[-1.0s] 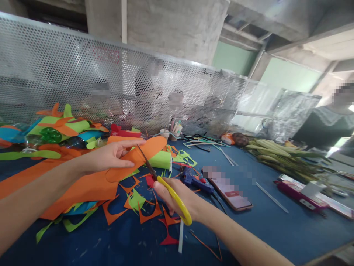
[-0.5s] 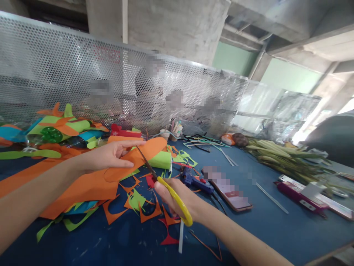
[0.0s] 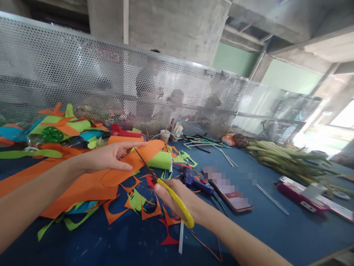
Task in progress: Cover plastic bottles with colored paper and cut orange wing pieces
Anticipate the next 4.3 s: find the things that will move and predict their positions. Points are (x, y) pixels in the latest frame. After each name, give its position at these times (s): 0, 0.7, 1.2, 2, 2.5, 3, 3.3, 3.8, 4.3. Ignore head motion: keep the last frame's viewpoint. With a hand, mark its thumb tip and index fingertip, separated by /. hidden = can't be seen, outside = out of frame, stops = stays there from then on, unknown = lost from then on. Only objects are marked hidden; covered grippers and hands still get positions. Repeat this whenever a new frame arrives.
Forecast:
scissors with yellow and red handles: (160, 183) (157, 186) (156, 185) (156, 187) (156, 187) (158, 189) (159, 188) (156, 196) (166, 210)
long orange paper wing piece: (130, 164) (127, 168) (127, 168) (128, 170) (128, 172) (127, 173) (127, 173) (116, 174) (128, 193)
short orange paper wing piece: hidden hidden hidden hidden hidden hidden hidden (141, 149) (160, 168)
left hand: (135, 168)/(147, 143) (132, 174)/(148, 147) (132, 174)/(148, 146) (131, 177)/(148, 152) (133, 178)/(149, 152) (133, 178)/(148, 153) (132, 178)/(147, 152) (132, 169)/(141, 145) (147, 185)/(155, 158)
right hand: (149, 186)/(167, 198) (147, 190)/(165, 202) (146, 190)/(168, 201) (149, 189)/(163, 221) (146, 188)/(162, 216) (146, 190)/(155, 202) (147, 191)/(159, 202) (154, 197)/(163, 199) (159, 169)/(157, 165)

